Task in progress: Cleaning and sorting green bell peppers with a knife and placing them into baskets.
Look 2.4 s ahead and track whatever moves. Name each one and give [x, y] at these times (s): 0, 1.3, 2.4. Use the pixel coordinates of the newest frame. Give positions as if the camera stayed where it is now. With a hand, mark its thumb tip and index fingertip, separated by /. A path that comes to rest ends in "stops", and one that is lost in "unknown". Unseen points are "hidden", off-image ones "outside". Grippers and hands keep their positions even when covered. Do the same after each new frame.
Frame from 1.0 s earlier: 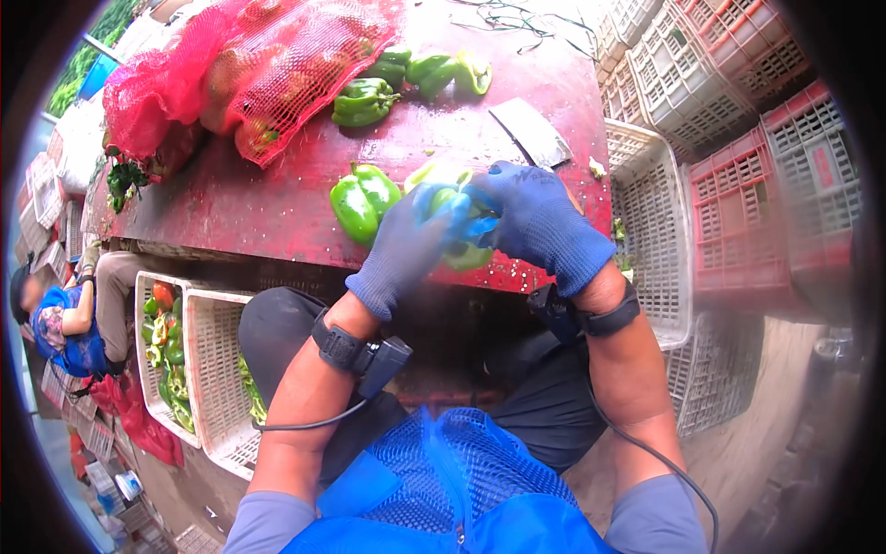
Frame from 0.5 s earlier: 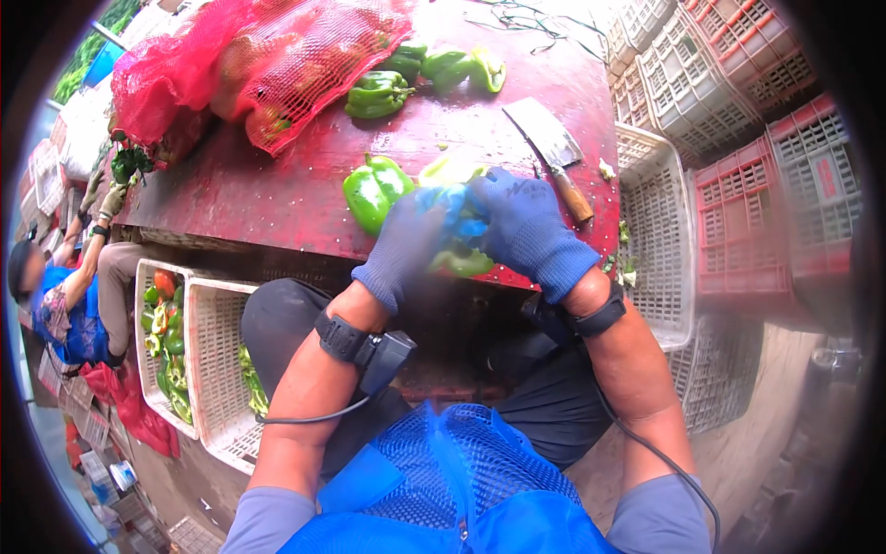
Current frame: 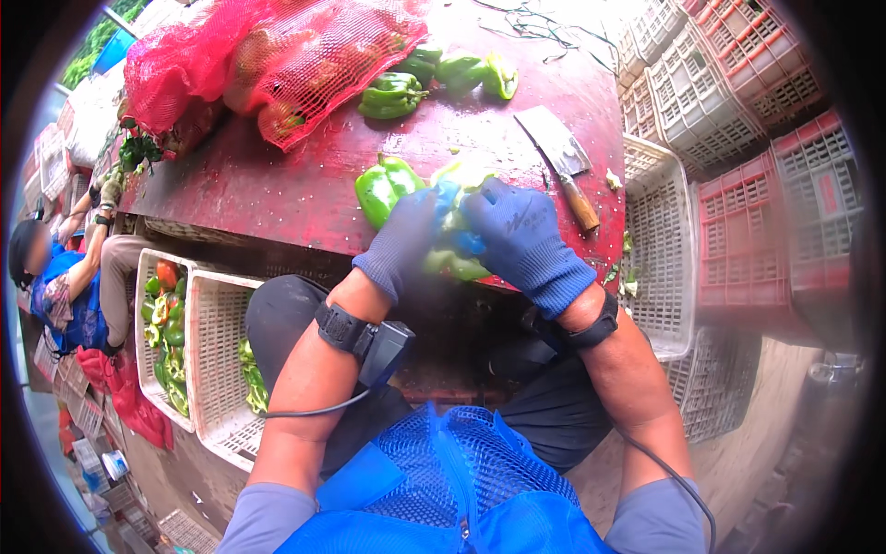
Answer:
cut-open green bell pepper: [455, 230] [425, 205] [468, 223]
left hand: [466, 233]/[458, 209] [378, 160]/[402, 177] [445, 207]/[449, 202]
right hand: [457, 235]/[476, 216] [475, 189]/[488, 158] [492, 209]/[493, 197]

